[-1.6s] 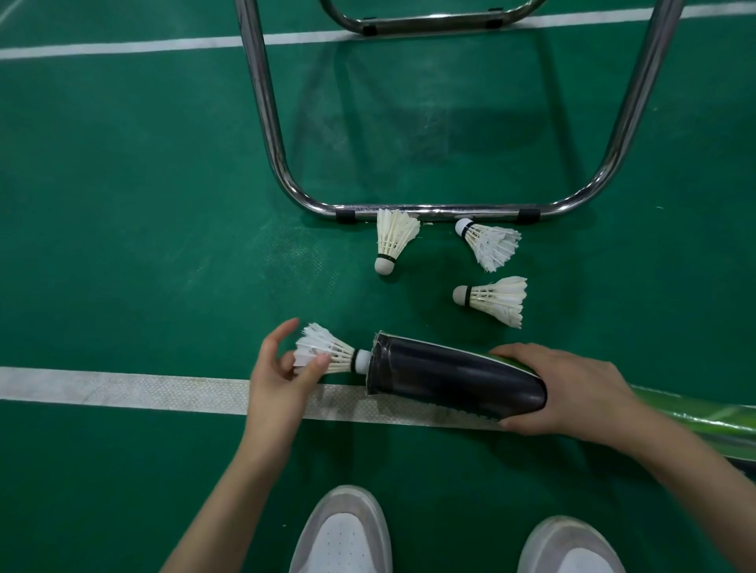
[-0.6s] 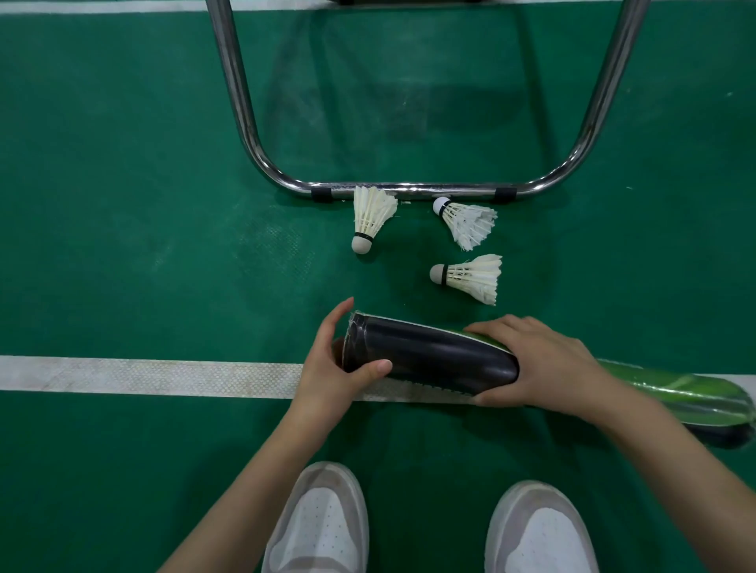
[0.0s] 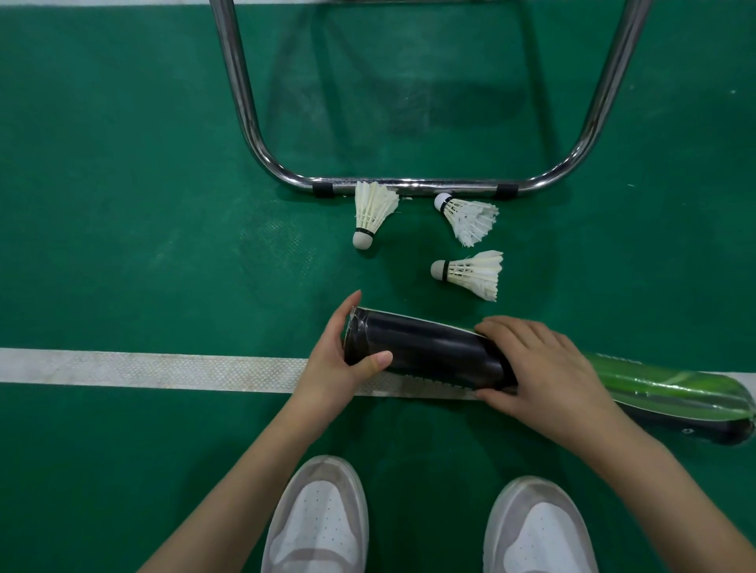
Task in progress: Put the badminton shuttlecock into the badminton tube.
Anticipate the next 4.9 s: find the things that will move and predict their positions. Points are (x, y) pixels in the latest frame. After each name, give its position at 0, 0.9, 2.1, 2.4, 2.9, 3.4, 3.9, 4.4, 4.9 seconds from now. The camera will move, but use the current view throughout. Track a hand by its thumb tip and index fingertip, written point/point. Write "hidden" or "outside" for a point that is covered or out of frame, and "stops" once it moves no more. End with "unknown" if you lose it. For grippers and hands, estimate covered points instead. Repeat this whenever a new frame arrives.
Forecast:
green and black shuttlecock tube: (549, 371) (548, 354) (576, 363) (571, 360) (568, 361) (574, 364) (574, 365) (586, 369) (665, 390)
white feather shuttlecock: (372, 211) (372, 211) (349, 262) (361, 286) (389, 303) hidden hidden hidden hidden
left hand: (388, 354)/(364, 290) (398, 320)/(364, 263) (352, 231)/(350, 197) (348, 261)/(345, 236) (382, 311)/(380, 284) (416, 333)/(389, 275) (410, 331)/(395, 277) (427, 342)/(400, 269) (493, 314)/(473, 235)
right hand: (475, 400)/(474, 333) (470, 400)/(486, 323) (501, 391)/(508, 318) (501, 391)/(508, 318) (506, 398)/(511, 324) (505, 398)/(513, 328) (502, 394)/(508, 327) (500, 396)/(507, 327) (569, 400)/(586, 327)

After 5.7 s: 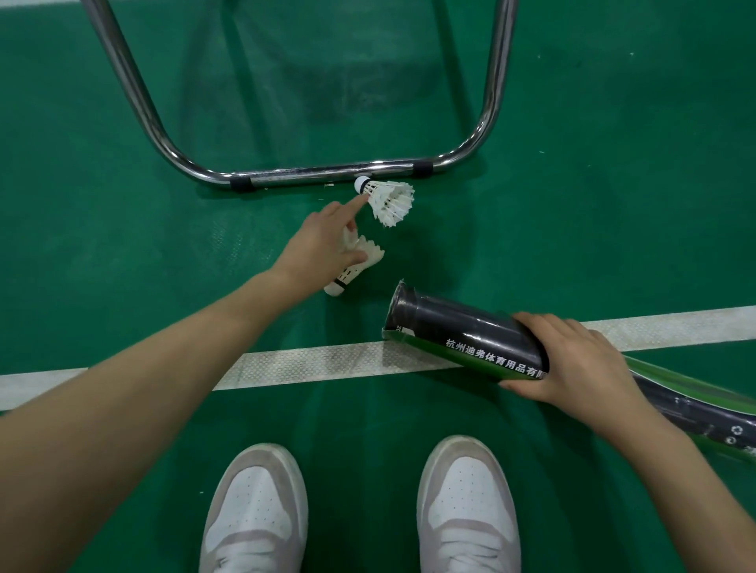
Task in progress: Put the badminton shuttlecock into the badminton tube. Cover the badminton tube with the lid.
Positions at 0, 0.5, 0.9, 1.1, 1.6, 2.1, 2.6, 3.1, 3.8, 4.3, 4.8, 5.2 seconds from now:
green and black shuttlecock tube: (575, 371) (522, 355) (499, 344) (492, 334) (480, 327) (425, 249) (384, 202) (188, 149) outside (152, 191) (162, 257) (168, 264)
white feather shuttlecock: (356, 262) (314, 278) (308, 304) (304, 298) hidden hidden hidden hidden hidden hidden hidden hidden
white feather shuttlecock: (386, 198) (386, 198) (386, 198) (386, 198) (386, 198) (386, 198) (386, 198) (386, 198) (371, 194) (392, 210) (384, 211) (399, 225)
left hand: (368, 253)/(363, 190) (303, 265)/(289, 239) (301, 297)/(290, 257) (288, 277)/(300, 253) (341, 313)/(306, 226) (288, 237)/(210, 124) (233, 121)/(79, 75) outside (203, 61)/outside (295, 172)/(245, 51) (318, 262)/(295, 186) (321, 272)/(300, 200)
right hand: (494, 386)/(510, 316) (456, 376)/(466, 304) (436, 372)/(446, 301) (429, 368)/(437, 296) (413, 364)/(417, 289) (367, 292)/(371, 203) (334, 253)/(347, 142) (213, 215)/(238, 89) (319, 183)/(333, 151) (358, 207)/(374, 183) (368, 217)/(373, 193) (351, 237)/(384, 201)

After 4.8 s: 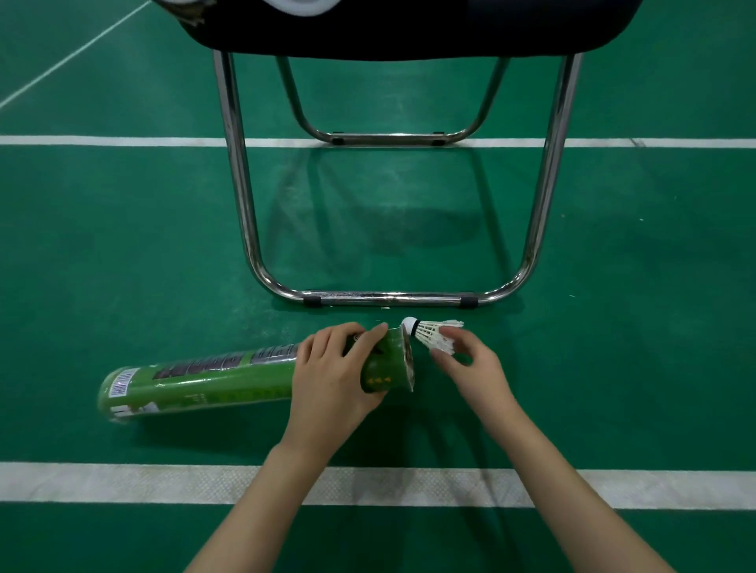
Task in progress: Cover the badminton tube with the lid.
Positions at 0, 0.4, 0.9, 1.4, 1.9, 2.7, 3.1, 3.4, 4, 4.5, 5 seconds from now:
green and black shuttlecock tube: (260, 376) (261, 380) (285, 391) (282, 393) (289, 390) (239, 351) hidden hidden (435, 124) (460, 90) (439, 80)
white feather shuttlecock: (432, 333) (451, 355) (442, 384) hidden hidden hidden hidden hidden hidden hidden hidden
left hand: (386, 388)/(378, 324) (386, 395)/(379, 334) (407, 411)/(394, 353) (372, 422)/(359, 350) (382, 408)/(365, 343) (489, 309)/(392, 104) unknown
right hand: (431, 350)/(435, 328) (426, 376)/(455, 347) (387, 402)/(431, 359) (390, 398)/(425, 351) (383, 404)/(428, 320) (448, 208)/outside unknown

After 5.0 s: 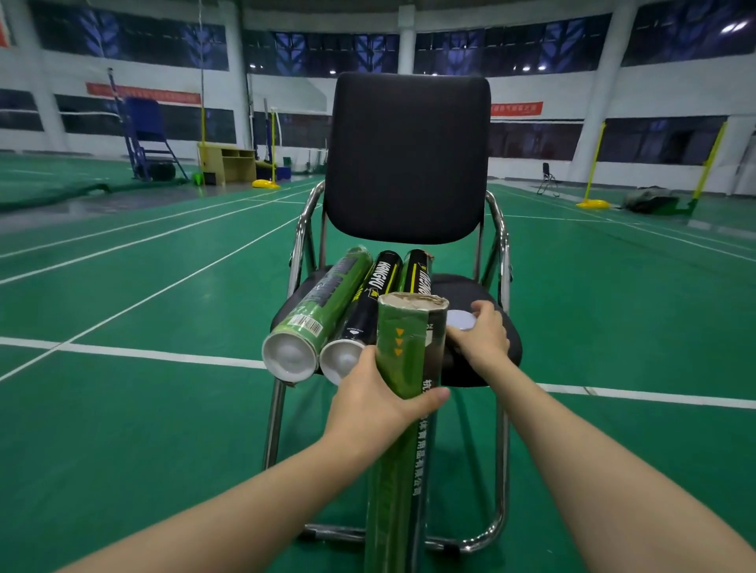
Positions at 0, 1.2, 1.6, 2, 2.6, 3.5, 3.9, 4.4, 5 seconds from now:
green and black shuttlecock tube: (403, 443) (374, 536) (373, 546) outside outside outside outside outside outside
white round plastic lid: (459, 319) (428, 379) (415, 383) (415, 418) (411, 480) (434, 496) (437, 502) (437, 516) (439, 528)
left hand: (447, 388)/(399, 353) (455, 495)/(407, 412) (455, 502)/(407, 421) (472, 541)/(420, 449) outside/(417, 494) (438, 487)/(436, 456) (454, 513)/(438, 466) (461, 535)/(433, 443) (460, 544)/(441, 469)
right hand: (442, 322)/(472, 303) (481, 415)/(408, 353) (414, 455)/(392, 355) (412, 486)/(388, 404) (416, 471)/(399, 433) (430, 504)/(432, 442) (451, 503)/(439, 450) (448, 527)/(436, 462) (461, 510)/(440, 465)

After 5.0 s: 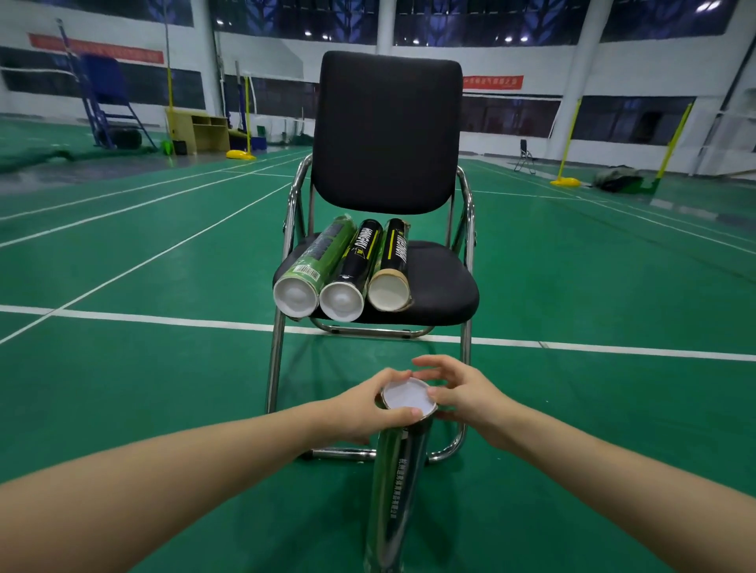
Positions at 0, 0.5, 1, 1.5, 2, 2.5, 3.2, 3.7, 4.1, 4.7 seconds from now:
green and black shuttlecock tube: (397, 479) (402, 483) (396, 482) (397, 488) (396, 479) (397, 481) (449, 426) (528, 309) (512, 305) (437, 271)
white round plastic lid: (409, 397) (410, 405) (408, 400) (414, 400) (412, 399) (412, 398) (459, 376) (528, 312) (508, 322) (453, 303)
left hand: (422, 408)/(412, 372) (422, 417)/(415, 374) (418, 414)/(412, 370) (423, 417)/(410, 373) (423, 415)/(411, 368) (404, 398)/(403, 363) (459, 383)/(457, 353) (532, 327)/(521, 287) (509, 330)/(495, 295) (444, 304)/(435, 272)
right hand: (425, 394)/(411, 366) (420, 387)/(414, 373) (414, 382)/(412, 370) (414, 383)/(421, 374) (412, 408)/(419, 388) (412, 406)/(422, 403) (458, 381)/(465, 375) (531, 308)/(539, 284) (509, 317)/(517, 290) (458, 298)/(460, 275)

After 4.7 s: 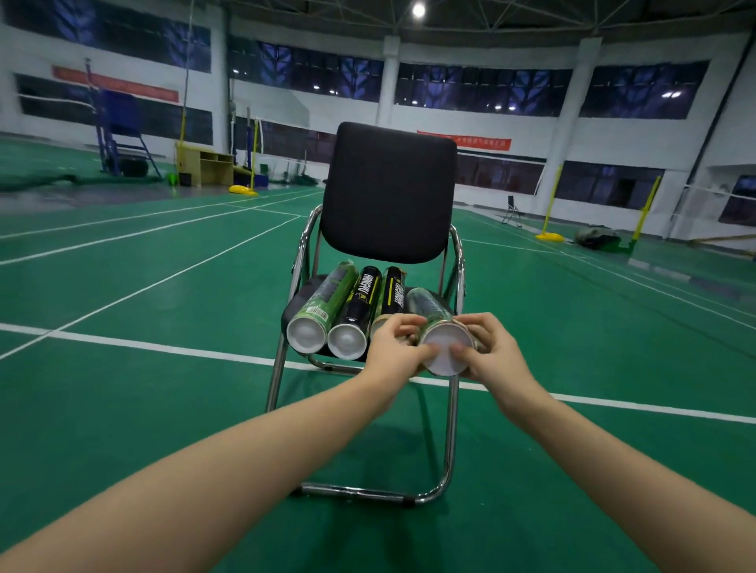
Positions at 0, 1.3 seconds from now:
green and black shuttlecock tube: (433, 321) (417, 304)
white round plastic lid: (446, 348) (419, 345)
left hand: (439, 350)/(432, 322) (376, 344)/(361, 302)
right hand: (450, 345)/(453, 326) (429, 333)/(422, 316)

